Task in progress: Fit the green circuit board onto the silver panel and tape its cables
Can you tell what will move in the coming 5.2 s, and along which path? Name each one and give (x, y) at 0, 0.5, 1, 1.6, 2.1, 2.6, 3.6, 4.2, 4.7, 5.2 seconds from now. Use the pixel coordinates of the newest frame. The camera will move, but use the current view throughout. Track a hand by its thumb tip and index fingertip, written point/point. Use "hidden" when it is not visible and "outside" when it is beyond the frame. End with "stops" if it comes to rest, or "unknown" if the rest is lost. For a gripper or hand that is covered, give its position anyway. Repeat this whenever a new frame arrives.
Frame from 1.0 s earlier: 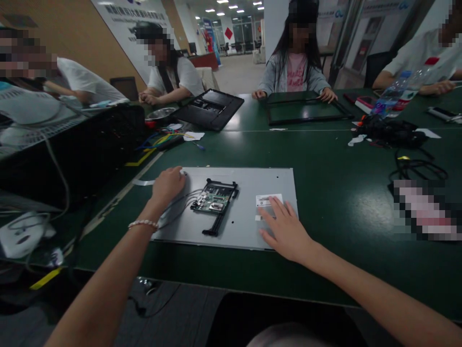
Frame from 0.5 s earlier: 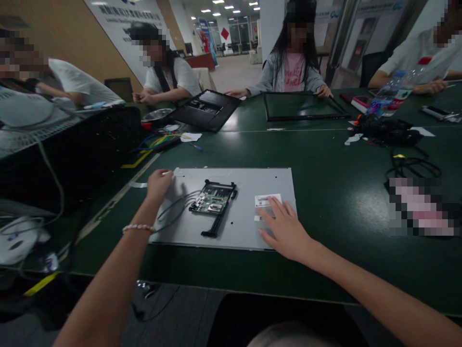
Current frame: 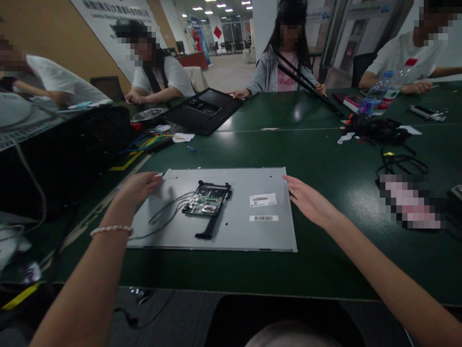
silver metal panel: (215, 207) (216, 208) (219, 211) (240, 215) (250, 217) (256, 214) (274, 215) (276, 215) stops
left hand: (157, 175)/(161, 175) (155, 177)/(158, 176) (159, 178)/(161, 176) (166, 178)/(172, 176) (177, 182)/(177, 175) (172, 186)/(175, 182) (192, 187)/(195, 181) (193, 189)/(198, 183) (196, 191)/(199, 183) (198, 190)/(202, 183)
right hand: (292, 185)/(282, 175) (296, 178)/(283, 173) (296, 179)/(287, 174) (313, 183)/(308, 172) (325, 188)/(328, 170) (328, 189)/(343, 166) (331, 191)/(343, 167) (328, 193)/(336, 173) (327, 195)/(335, 178) (288, 218)/(290, 186)

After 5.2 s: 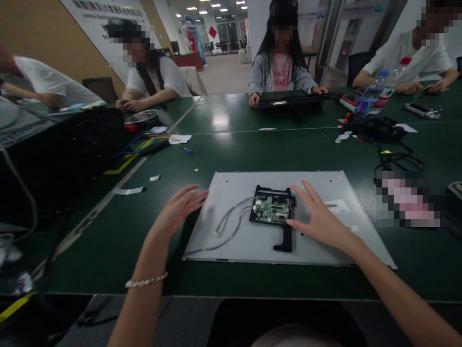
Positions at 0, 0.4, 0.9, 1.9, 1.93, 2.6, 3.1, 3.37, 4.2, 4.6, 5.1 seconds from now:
left hand: (198, 193)/(201, 186) (198, 193)/(201, 187) (197, 195)/(200, 190) (202, 198)/(204, 193) (202, 198)/(204, 193) (204, 196)/(206, 194) (205, 197)/(206, 195) (206, 196)/(208, 194) (265, 226)/(268, 183) (262, 222)/(269, 180) (260, 227)/(266, 182)
right hand: (291, 220)/(291, 188) (282, 224)/(281, 191) (290, 226)/(287, 190) (294, 224)/(290, 192) (294, 224)/(290, 192) (294, 222)/(290, 191) (294, 223)/(290, 191) (293, 221)/(289, 189) (292, 219)/(288, 187) (292, 217)/(287, 183) (292, 222)/(286, 186)

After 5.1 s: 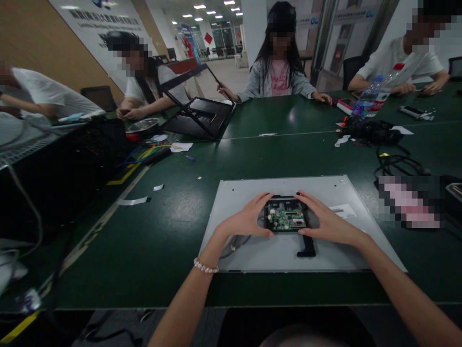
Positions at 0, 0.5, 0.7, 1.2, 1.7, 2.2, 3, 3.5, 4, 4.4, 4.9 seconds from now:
short piece of white tape: (158, 188) (158, 188) (158, 188) (158, 188) (158, 188) (158, 188) hidden hidden hidden (224, 171) (277, 192)
left hand: (272, 238)/(275, 193) (271, 242)/(274, 195) (271, 240)/(275, 194) (274, 240)/(276, 195) (275, 243)/(276, 198) (274, 244)/(276, 200) (181, 188)/(176, 183) unknown

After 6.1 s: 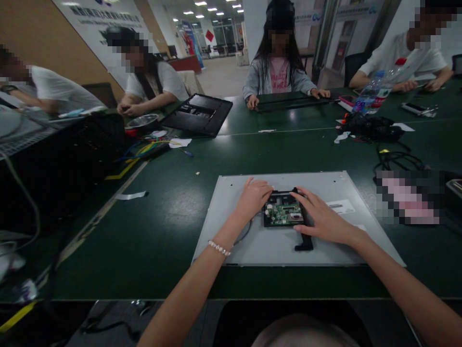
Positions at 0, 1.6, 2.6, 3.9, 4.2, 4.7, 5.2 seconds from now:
long strip of white tape: (131, 196) (131, 196) (126, 203) (244, 242) (245, 245) (240, 239) (242, 232)
left hand: (271, 192)/(275, 192) (210, 177)/(210, 173) (162, 193)/(151, 192) (255, 250)/(254, 238) (244, 247)/(245, 232) (245, 247)/(247, 233) (246, 244)/(249, 231)
right hand: (297, 226)/(292, 194) (304, 212)/(300, 188) (303, 217)/(298, 193) (306, 224)/(296, 201) (281, 248)/(265, 239) (259, 253)/(255, 253) (258, 256)/(252, 251)

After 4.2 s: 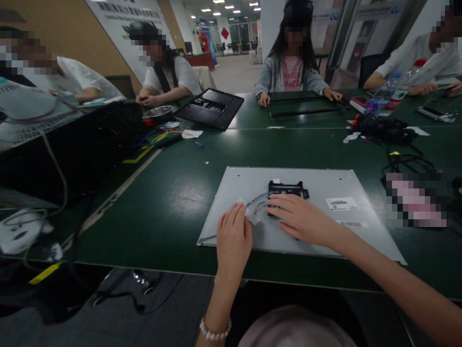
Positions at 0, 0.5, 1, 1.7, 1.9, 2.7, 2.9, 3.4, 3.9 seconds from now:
long strip of white tape: (248, 212) (243, 210) (246, 205) (247, 205) (247, 205) (247, 203) (246, 206) (249, 213) (228, 209)
left hand: (246, 220)/(248, 208) (247, 222)/(249, 210) (248, 219)/(251, 208) (248, 215)/(247, 203) (246, 216)/(246, 203) (249, 213)/(249, 201) (248, 213)/(244, 196) (256, 219)/(247, 202) (270, 227)/(270, 210)
right hand: (280, 222)/(266, 213) (259, 227)/(256, 227) (259, 230)/(253, 225) (259, 229)/(252, 223) (259, 229)/(251, 224) (258, 231)/(251, 224) (257, 239)/(253, 232) (304, 226)/(293, 216) (376, 212)/(378, 196)

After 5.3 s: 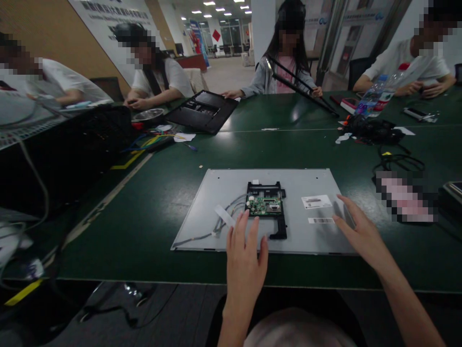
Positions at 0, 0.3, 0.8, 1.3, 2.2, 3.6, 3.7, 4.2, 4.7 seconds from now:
silver metal panel: (271, 209) (266, 209) (254, 206) (234, 204) (212, 199) stops
green circuit board in black bracket with cables: (264, 202) (264, 202) (264, 202) (264, 202) (264, 202) (154, 173) (166, 174) (199, 191) (198, 190)
long strip of white tape: (226, 217) (226, 217) (226, 217) (226, 217) (226, 217) (226, 217) (226, 217) (188, 206) (151, 195)
left hand: (262, 239)/(260, 219) (302, 246)/(305, 231) (313, 248)/(313, 229) (291, 233)/(288, 218) (257, 226)/(258, 210) (156, 191)/(155, 196) (169, 194)/(167, 198) (210, 209)/(200, 215) (160, 197)/(154, 196)
right hand: (336, 216)/(338, 196) (330, 217)/(330, 197) (316, 220)/(313, 198) (292, 222)/(285, 201) (261, 223)/(257, 206) stops

